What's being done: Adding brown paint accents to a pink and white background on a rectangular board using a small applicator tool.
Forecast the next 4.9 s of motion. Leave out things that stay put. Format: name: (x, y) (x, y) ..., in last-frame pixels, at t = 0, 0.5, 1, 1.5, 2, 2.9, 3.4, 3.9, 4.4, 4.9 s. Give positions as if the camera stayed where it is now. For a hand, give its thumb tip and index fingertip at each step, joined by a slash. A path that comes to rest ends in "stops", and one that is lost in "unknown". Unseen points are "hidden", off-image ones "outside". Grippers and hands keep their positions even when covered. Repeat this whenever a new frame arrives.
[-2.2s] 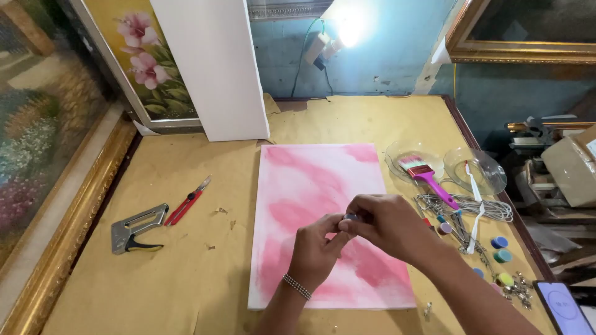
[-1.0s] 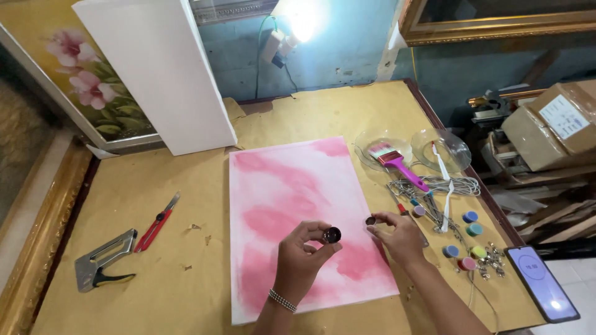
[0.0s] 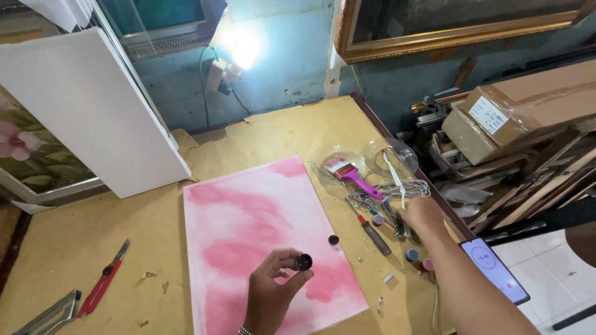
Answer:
small brown paint pot: (304, 262) (268, 258) (243, 261) (252, 266) (250, 270) (172, 266) stops
long white palette knife: (403, 200) (391, 174) (309, 219) (295, 258) (291, 252) (230, 210) (220, 210) (223, 228) (227, 227) (228, 225)
left hand: (311, 273)/(302, 258) (276, 266)/(267, 255) (252, 268)/(242, 258) (259, 275)/(252, 262) (259, 277)/(250, 265) (177, 270)/(171, 260) (183, 266)/(173, 262) stops
right hand: (398, 211)/(412, 221) (395, 180)/(384, 183) (319, 220)/(312, 215) (304, 263)/(301, 256) (302, 242)/(299, 246) (257, 209)/(245, 204) (236, 216)/(233, 209) (238, 235)/(232, 228) (247, 233)/(242, 226) (241, 230)/(241, 224)

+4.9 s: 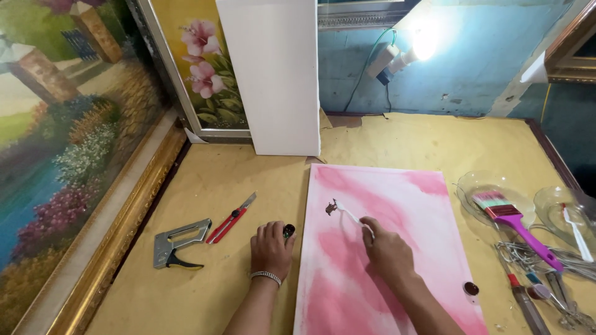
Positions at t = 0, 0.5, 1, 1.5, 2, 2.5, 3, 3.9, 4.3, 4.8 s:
long white palette knife: (354, 218) (343, 229) (355, 219) (348, 213) (333, 217) (349, 217) (346, 222) (354, 215) (354, 213) (343, 231)
right hand: (366, 229)/(364, 222) (357, 242)/(353, 236) (369, 230)/(366, 227) (359, 224)/(357, 220) (348, 228)/(345, 225) (363, 228)/(362, 225) (361, 235)/(359, 232) (369, 226)/(365, 222) (366, 224)/(365, 219) (360, 242)/(356, 240)

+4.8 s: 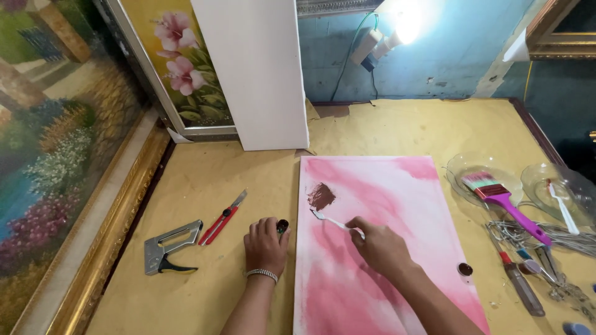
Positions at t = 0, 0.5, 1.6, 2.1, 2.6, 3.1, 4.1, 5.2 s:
small brown paint pot: (282, 226) (283, 226) (283, 225) (282, 225) (282, 225) (283, 224) (282, 227) (345, 291)
long white palette knife: (336, 222) (343, 201) (344, 213) (327, 208) (332, 186) (323, 202) (340, 213) (406, 297)
left hand: (289, 230)/(278, 226) (289, 231)/(278, 226) (289, 229)/(278, 225) (289, 230)/(277, 225) (289, 229)/(278, 225) (289, 229)/(279, 223) (288, 232)/(278, 227) (355, 295)/(340, 283)
right hand: (355, 232)/(350, 230) (355, 210)/(352, 206) (363, 219)/(355, 219) (342, 216)/(337, 215) (348, 191)/(343, 191) (339, 205)/(334, 205) (352, 222)/(349, 218) (427, 303)/(423, 298)

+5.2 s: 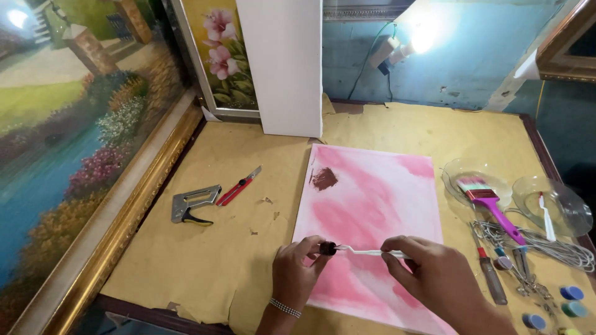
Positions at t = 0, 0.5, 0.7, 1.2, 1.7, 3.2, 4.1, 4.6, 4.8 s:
small brown paint pot: (327, 248) (337, 244) (337, 239) (285, 220) stops
long white palette knife: (371, 252) (378, 256) (400, 244) (444, 231) (441, 232) (430, 228) (436, 223) (432, 223) (446, 224)
left hand: (335, 253)/(324, 242) (344, 250)/(334, 240) (344, 246)/(333, 233) (292, 227)/(283, 218) stops
right hand: (386, 259)/(384, 254) (400, 258)/(403, 270) (424, 257)/(425, 261) (452, 246)/(451, 237) (454, 247)/(450, 249) (442, 236)/(438, 236) (447, 229)/(443, 229) (444, 233)/(439, 231) (454, 231)/(451, 227)

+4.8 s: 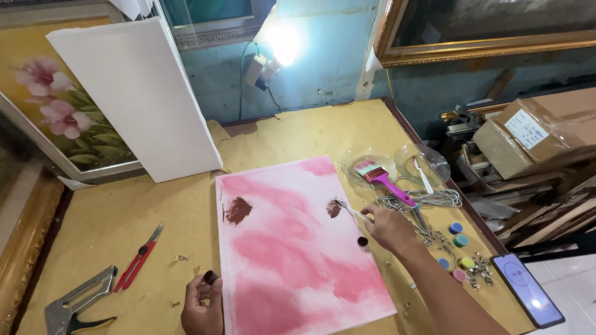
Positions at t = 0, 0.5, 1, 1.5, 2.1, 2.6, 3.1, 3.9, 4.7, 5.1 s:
long white palette knife: (358, 214) (363, 211) (351, 221) (351, 213) (345, 219) (358, 203) (344, 223) (344, 217) (350, 208) (346, 220)
right hand: (365, 218)/(363, 214) (375, 223)/(376, 223) (363, 227)/(364, 234) (361, 217)/(362, 224) (357, 221)/(358, 228) (370, 203)/(370, 208) (357, 224)/(359, 228) (354, 221)/(355, 227) (359, 209)/(362, 213) (357, 224)/(360, 229)

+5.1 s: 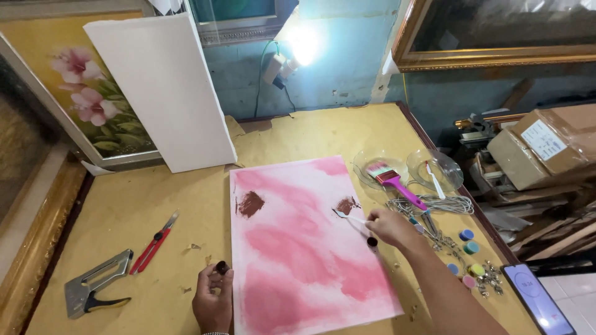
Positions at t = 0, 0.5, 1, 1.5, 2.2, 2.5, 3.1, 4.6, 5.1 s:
small brown paint pot: (222, 268) (222, 267) (222, 267) (222, 268) (222, 268) (223, 267) (224, 268) (273, 268) (207, 261)
long white palette knife: (356, 219) (362, 211) (369, 208) (373, 208) (361, 209) (356, 216) (352, 225) (316, 269) (341, 186)
left hand: (230, 273)/(219, 268) (230, 272)/(219, 267) (231, 272)/(219, 267) (230, 272)/(218, 268) (231, 272)/(219, 268) (231, 273)/(220, 267) (233, 273)/(222, 268) (272, 266)/(267, 263) (214, 266)/(206, 261)
right hand: (367, 223)/(369, 228) (373, 214)/(373, 221) (379, 209)/(381, 214) (386, 210)/(385, 214) (371, 212)/(371, 216) (370, 216)/(371, 222) (364, 228)/(365, 233) (335, 270)/(336, 277) (351, 195)/(350, 199)

